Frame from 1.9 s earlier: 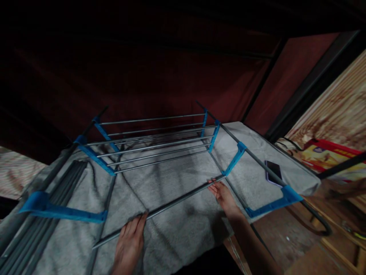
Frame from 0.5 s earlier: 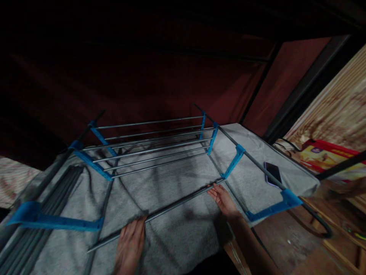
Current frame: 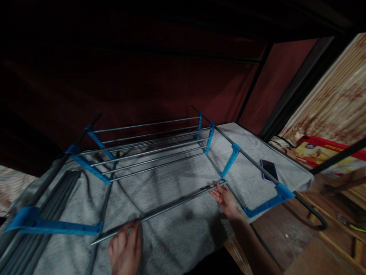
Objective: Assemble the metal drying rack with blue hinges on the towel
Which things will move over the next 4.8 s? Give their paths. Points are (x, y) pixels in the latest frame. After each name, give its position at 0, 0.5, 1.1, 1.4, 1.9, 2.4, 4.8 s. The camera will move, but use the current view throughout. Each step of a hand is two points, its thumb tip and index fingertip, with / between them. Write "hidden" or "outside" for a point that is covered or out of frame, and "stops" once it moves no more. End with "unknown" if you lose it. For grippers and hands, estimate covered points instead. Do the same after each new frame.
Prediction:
gray metal rod: (163, 209) (158, 219) (139, 183) (149, 106) (154, 210) (157, 214) (179, 201)
left hand: (134, 234)/(138, 224) (162, 220)/(160, 212) (179, 197)/(185, 194) (151, 189)/(155, 178) (154, 212)/(161, 204) (155, 217)/(165, 207) (145, 222)/(151, 210)
right hand: (215, 184)/(217, 186) (215, 191)/(218, 191) (204, 198)/(205, 198) (199, 203)/(199, 202) (204, 194)/(204, 193) (206, 187)/(207, 187) (213, 196)/(210, 192)

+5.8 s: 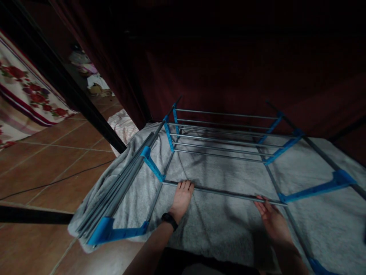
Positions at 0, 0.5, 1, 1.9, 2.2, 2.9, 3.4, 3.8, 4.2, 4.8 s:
gray metal rod: (220, 192) (220, 191) (212, 187) (209, 188) (209, 187) (208, 187) (216, 189) (221, 189) stops

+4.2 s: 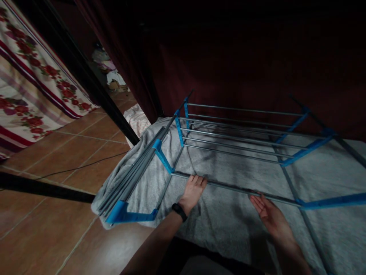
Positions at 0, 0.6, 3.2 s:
gray metal rod: (228, 186) (228, 186) (222, 181)
left hand: (201, 185)/(206, 182) (200, 184)/(205, 179) (174, 173)/(172, 170)
right hand: (260, 196)/(259, 196) (260, 195)/(259, 197) (252, 186)/(249, 192)

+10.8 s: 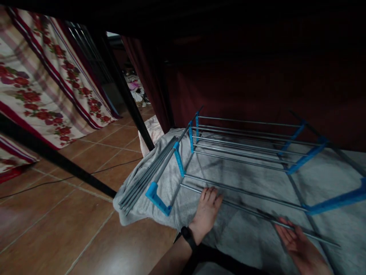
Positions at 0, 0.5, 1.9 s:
gray metal rod: (246, 209) (234, 197) (216, 194)
left hand: (216, 206)/(222, 200) (228, 192)/(229, 189) (216, 197)/(225, 194)

